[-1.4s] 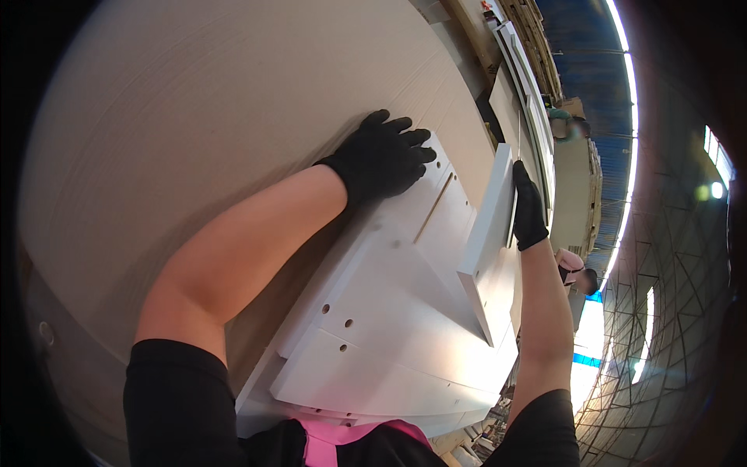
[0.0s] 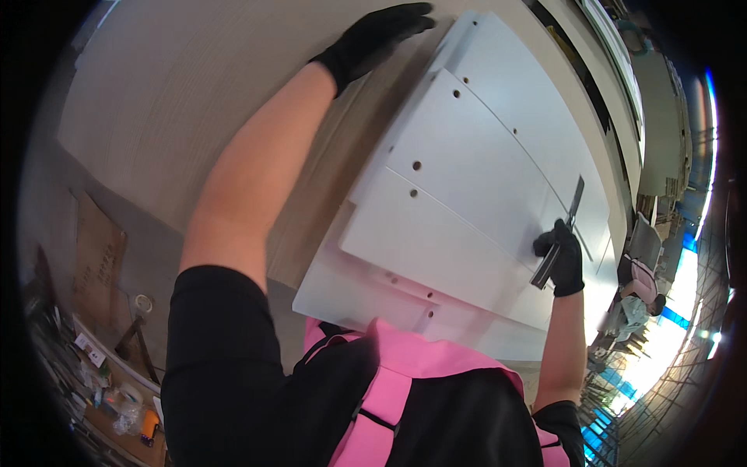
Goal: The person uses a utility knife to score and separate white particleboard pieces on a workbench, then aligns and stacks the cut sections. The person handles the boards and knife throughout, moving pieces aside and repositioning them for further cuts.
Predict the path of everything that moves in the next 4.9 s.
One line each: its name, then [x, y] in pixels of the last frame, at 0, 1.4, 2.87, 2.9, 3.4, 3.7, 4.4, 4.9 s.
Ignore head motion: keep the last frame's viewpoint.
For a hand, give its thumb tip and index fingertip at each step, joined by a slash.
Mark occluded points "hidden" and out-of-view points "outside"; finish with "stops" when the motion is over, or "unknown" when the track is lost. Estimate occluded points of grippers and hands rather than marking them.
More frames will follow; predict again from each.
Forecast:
utility knife with long blade: [560, 237] [468, 371] [433, 409] [436, 410] [476, 405] [492, 401] [526, 372] [564, 324]
left hand: [416, 24]/[423, 13] [479, 330]/[506, 315] [526, 385]/[538, 386] [526, 388]/[536, 390] [525, 360]/[530, 356] [523, 357]/[527, 350] [521, 343]/[516, 338] [534, 321]/[529, 315]
right hand: [565, 220]/[551, 231] [476, 365]/[470, 365] [434, 404]/[430, 403] [438, 406]/[434, 405] [454, 404]/[452, 405] [494, 398]/[491, 398] [524, 371]/[522, 373] [562, 327]/[559, 329]

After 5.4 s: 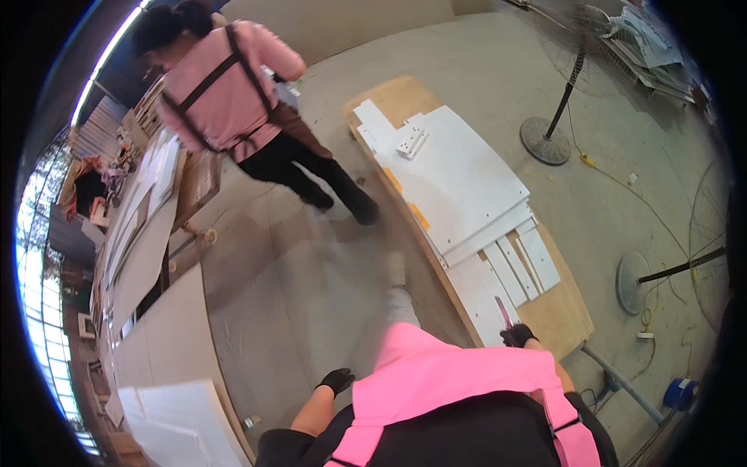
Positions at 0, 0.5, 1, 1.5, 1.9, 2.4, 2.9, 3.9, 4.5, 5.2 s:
utility knife with long blade: [508, 323] [466, 272] [476, 313] [474, 306] [470, 305] [463, 255] [445, 210] outside outside outside
small white drilled block: [410, 140] [410, 140] [410, 141] [420, 142] [430, 146] [441, 183] [437, 154] [509, 449] outside outside
small white drilled block: [416, 145] [416, 145] [416, 145] [426, 147] [435, 149] [430, 178] [436, 149] [527, 438] hidden hidden
left hand: [353, 376]/[351, 373] [373, 166]/[369, 164] [409, 158]/[398, 156] [417, 162]/[409, 158] [423, 167]/[422, 161] [426, 204]/[426, 207] [411, 168]/[417, 173] [498, 392]/[515, 398] outside outside
right hand: [500, 335]/[506, 341] [456, 274]/[455, 281] [466, 310]/[465, 317] [464, 304]/[462, 312] [460, 303]/[458, 311] [459, 249]/[456, 252] [461, 192]/[455, 191] [512, 461]/[519, 452] outside outside

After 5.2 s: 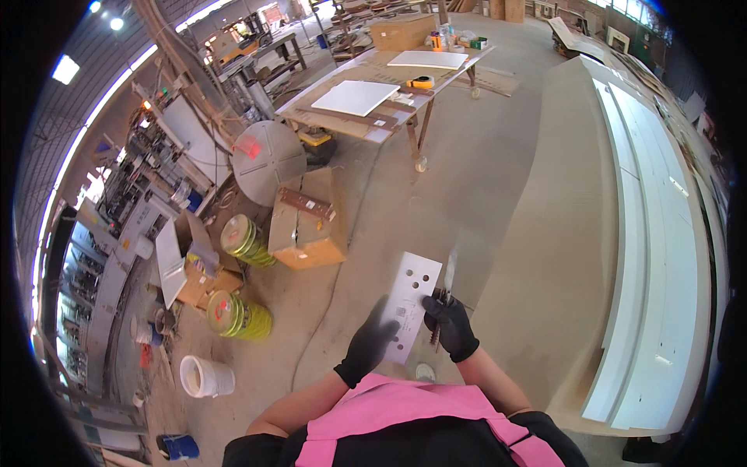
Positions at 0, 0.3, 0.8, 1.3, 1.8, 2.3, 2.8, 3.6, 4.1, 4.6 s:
utility knife with long blade: [445, 298] [441, 235] [462, 198] [511, 146] [561, 184] hidden hidden [611, 89] [623, 115] [632, 138]
small white drilled block: [410, 306] [411, 242] [415, 159] [449, 105] [519, 81] [573, 73] [601, 75] [610, 80] [626, 105] [638, 127]
small white drilled block: hidden hidden [426, 169] [457, 113] [523, 89] [578, 79] [604, 78] [615, 92] [622, 103] [629, 123]
long wide white board with two end holes: hidden hidden [654, 174] [654, 174] [654, 174] [654, 174] [654, 174] [654, 174] [654, 174] [645, 149]
long narrow white board with one end hole: hidden hidden [651, 244] [651, 244] [651, 244] [651, 244] [651, 244] [651, 244] [651, 244] [628, 95]
left hand: [394, 324]/[388, 302] [400, 247]/[406, 246] [407, 163]/[415, 171] [443, 104]/[450, 113] [516, 79]/[517, 86] [569, 71]/[570, 78] [598, 76]/[599, 83] [603, 83]/[609, 91] [621, 105]/[628, 104] [622, 105]/[627, 104]
right hand: [427, 299]/[422, 301] [423, 242]/[438, 231] [447, 191]/[453, 188] [504, 146]/[503, 147] [553, 182]/[555, 187] [558, 187]/[557, 192] [576, 114]/[572, 118] [606, 88]/[606, 88] [622, 112]/[624, 120] [636, 137]/[639, 145]

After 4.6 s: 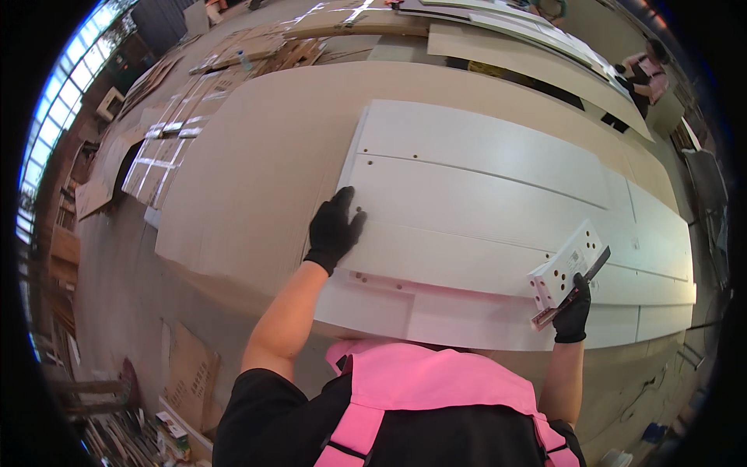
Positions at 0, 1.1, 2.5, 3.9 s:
utility knife with long blade: [574, 288] [608, 282] [509, 229] [526, 259]
small white drilled block: [570, 266] [597, 267] stops
small white drilled block: [549, 284] [586, 277] stops
narrow white drilled rail with label: hidden [355, 199] [501, 192] [512, 231]
white panel with groove: hidden [388, 219] [388, 219] [386, 199]
long wide white board with two end holes: [502, 204] [547, 221] stops
long narrow white board with one end hole: [496, 263] [558, 285] stops
left hand: [361, 215]/[350, 191] [343, 218]/[327, 200] [418, 225]/[426, 214] [379, 166]/[379, 145]
right hand: [576, 278]/[569, 264] [609, 266]/[600, 260] [490, 221]/[488, 227] [516, 251]/[515, 269]

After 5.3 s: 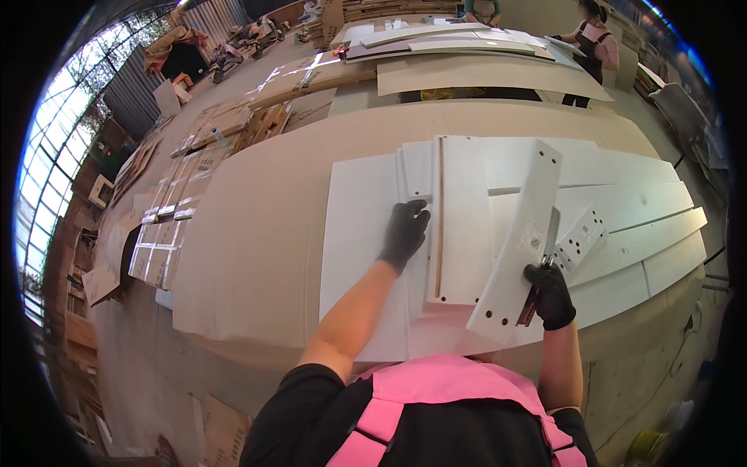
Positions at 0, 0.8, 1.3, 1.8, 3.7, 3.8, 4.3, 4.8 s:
utility knife with long blade: [542, 266] [508, 240] [446, 244] [500, 262] [564, 280] [570, 280] [538, 278] [515, 288]
small white drilled block: [579, 239] [579, 239] [579, 239] [579, 239] [537, 246] [504, 247] [366, 348] [433, 250]
narrow white drilled rail with label: [521, 239] [389, 220] stops
white panel with groove: [460, 219] [477, 220] [416, 222] [350, 245] stops
left hand: [423, 210]/[421, 203] [385, 238]/[375, 218] [380, 253]/[377, 245] [324, 288]/[314, 276] [525, 272]/[520, 231] [484, 273]/[488, 227] [346, 364]/[356, 329] [422, 285]/[413, 244]
right hand: [525, 269]/[517, 259] [499, 242]/[513, 233] [444, 262]/[442, 245] [486, 268]/[481, 255] [548, 280]/[549, 261] [555, 283]/[556, 263] [521, 285]/[518, 260] [511, 299]/[504, 286]

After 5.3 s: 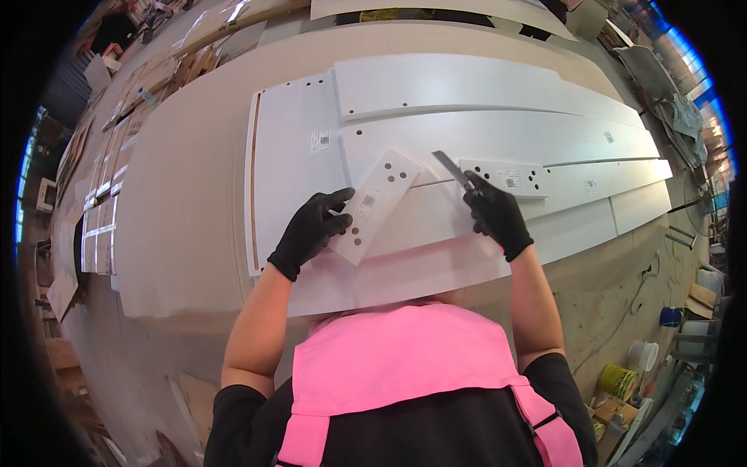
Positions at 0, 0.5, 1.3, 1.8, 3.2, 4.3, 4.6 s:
utility knife with long blade: [465, 182] [412, 231] [458, 202] [441, 220] [452, 224] [432, 245] [435, 244]
small white drilled block: [373, 205] [370, 208] [374, 213] [376, 221] [371, 209] [390, 217] [388, 219]
left hand: [351, 218]/[349, 193] [346, 214]/[351, 200] [376, 216]/[383, 186] [373, 209]/[388, 194] [371, 195]/[361, 162] [382, 188]/[394, 175] [379, 189]/[390, 176]
right hand: [467, 197]/[463, 179] [431, 246]/[416, 223] [465, 213]/[464, 197] [446, 223]/[443, 213] [459, 239]/[456, 228] [440, 262]/[433, 242] [446, 257]/[439, 237]

